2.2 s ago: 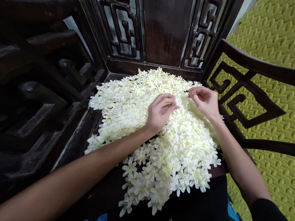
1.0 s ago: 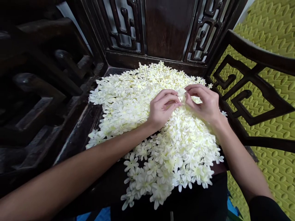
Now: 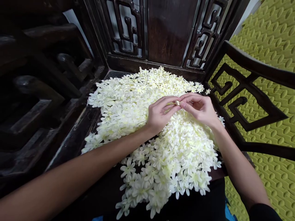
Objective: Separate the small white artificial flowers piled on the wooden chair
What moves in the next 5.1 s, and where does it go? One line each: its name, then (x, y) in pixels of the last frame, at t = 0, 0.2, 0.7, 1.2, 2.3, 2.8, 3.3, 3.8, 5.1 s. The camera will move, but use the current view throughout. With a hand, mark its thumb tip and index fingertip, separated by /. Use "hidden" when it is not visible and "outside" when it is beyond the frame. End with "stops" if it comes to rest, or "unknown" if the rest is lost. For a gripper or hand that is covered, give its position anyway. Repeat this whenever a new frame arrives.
small white artificial flower: hidden hidden hidden hidden hidden (197, 88) (178, 104) stops
left hand: (180, 109)/(181, 99) (181, 110)/(181, 100) (181, 110)/(182, 100) (181, 110)/(182, 100) (181, 111)/(181, 107) (181, 112)/(179, 108) (180, 110)/(181, 100) stops
right hand: (181, 106)/(179, 106) (180, 106)/(179, 106) (181, 106)/(179, 106) (180, 107)/(179, 107) (180, 106)/(180, 106) (198, 89)/(198, 90) (182, 106)/(181, 106) (181, 108)/(179, 107) (180, 109)/(178, 109)

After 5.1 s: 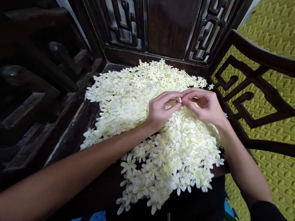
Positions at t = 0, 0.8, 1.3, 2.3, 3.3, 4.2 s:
small white artificial flower: hidden hidden hidden hidden (194, 93) (184, 99)
right hand: (182, 104)/(181, 104) (183, 105)/(180, 103) (183, 105)/(180, 104) (182, 101)/(183, 98) (196, 89)/(198, 90) (185, 102)/(186, 100)

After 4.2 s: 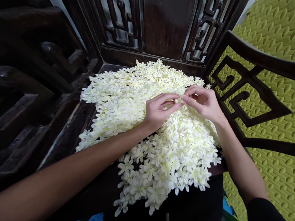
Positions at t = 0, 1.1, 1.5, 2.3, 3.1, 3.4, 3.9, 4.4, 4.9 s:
right hand: (182, 102)/(183, 100) (179, 105)/(178, 105) (179, 106)/(178, 106) (178, 105)/(178, 105) (182, 104)/(181, 105) (185, 103)/(183, 104) (181, 103)/(180, 103) (181, 101)/(181, 102) (188, 97)/(189, 99)

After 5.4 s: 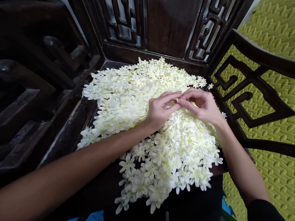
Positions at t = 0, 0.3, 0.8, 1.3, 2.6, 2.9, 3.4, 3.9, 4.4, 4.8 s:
small white artificial flower: hidden hidden hidden hidden hidden hidden hidden hidden (187, 95) (180, 101)
left hand: (182, 106)/(183, 94) (182, 106)/(184, 95) (183, 106)/(183, 95) (182, 105)/(183, 95) (182, 105)/(183, 95) (182, 106)/(183, 101) stops
right hand: (180, 105)/(179, 104) (179, 105)/(179, 104) (179, 105)/(178, 105) (179, 104)/(178, 105) (180, 104)/(179, 107) (185, 102)/(184, 104) (186, 100)/(184, 102) (182, 100)/(182, 100) (189, 97)/(189, 97) (182, 107)/(180, 103)

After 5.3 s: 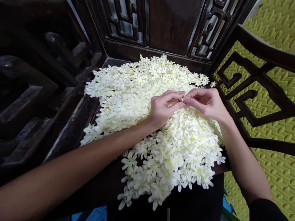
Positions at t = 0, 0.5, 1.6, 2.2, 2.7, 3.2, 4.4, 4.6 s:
small white artificial flower: (182, 99) (182, 99) (183, 98) stops
left hand: (187, 107)/(186, 97) (186, 106)/(186, 97) (186, 105)/(186, 95) (183, 102)/(186, 97) (182, 102)/(186, 95) (183, 101)/(186, 96) (184, 103)/(186, 90) (184, 103)/(186, 90)
right hand: (184, 105)/(182, 102) (184, 104)/(182, 102) (185, 102)/(184, 102) (188, 99)/(187, 100) (184, 100)/(187, 100) (187, 98)/(189, 99) (185, 99)/(184, 97) (184, 99)/(184, 98)

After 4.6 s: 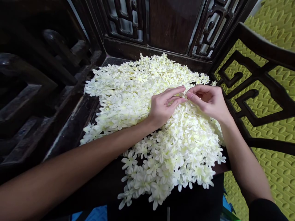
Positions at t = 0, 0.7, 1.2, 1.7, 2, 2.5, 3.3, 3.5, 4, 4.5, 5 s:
left hand: (184, 102)/(186, 89) (183, 102)/(187, 91) (184, 102)/(187, 91) (186, 103)/(187, 95) (185, 102)/(186, 96) (184, 102)/(182, 95) (186, 100)/(184, 98) (182, 96)/(183, 97) (182, 97)/(182, 97) (183, 96)/(184, 95) (182, 96)/(184, 95)
right hand: (185, 99)/(185, 97) (186, 102)/(184, 100) (185, 103)/(184, 101) (189, 99)/(188, 100) (188, 100)/(186, 99) (186, 99)/(187, 99) (186, 100)/(186, 100) (190, 93)/(191, 95) (183, 104)/(185, 98) (185, 103)/(184, 100) (185, 104)/(183, 99)

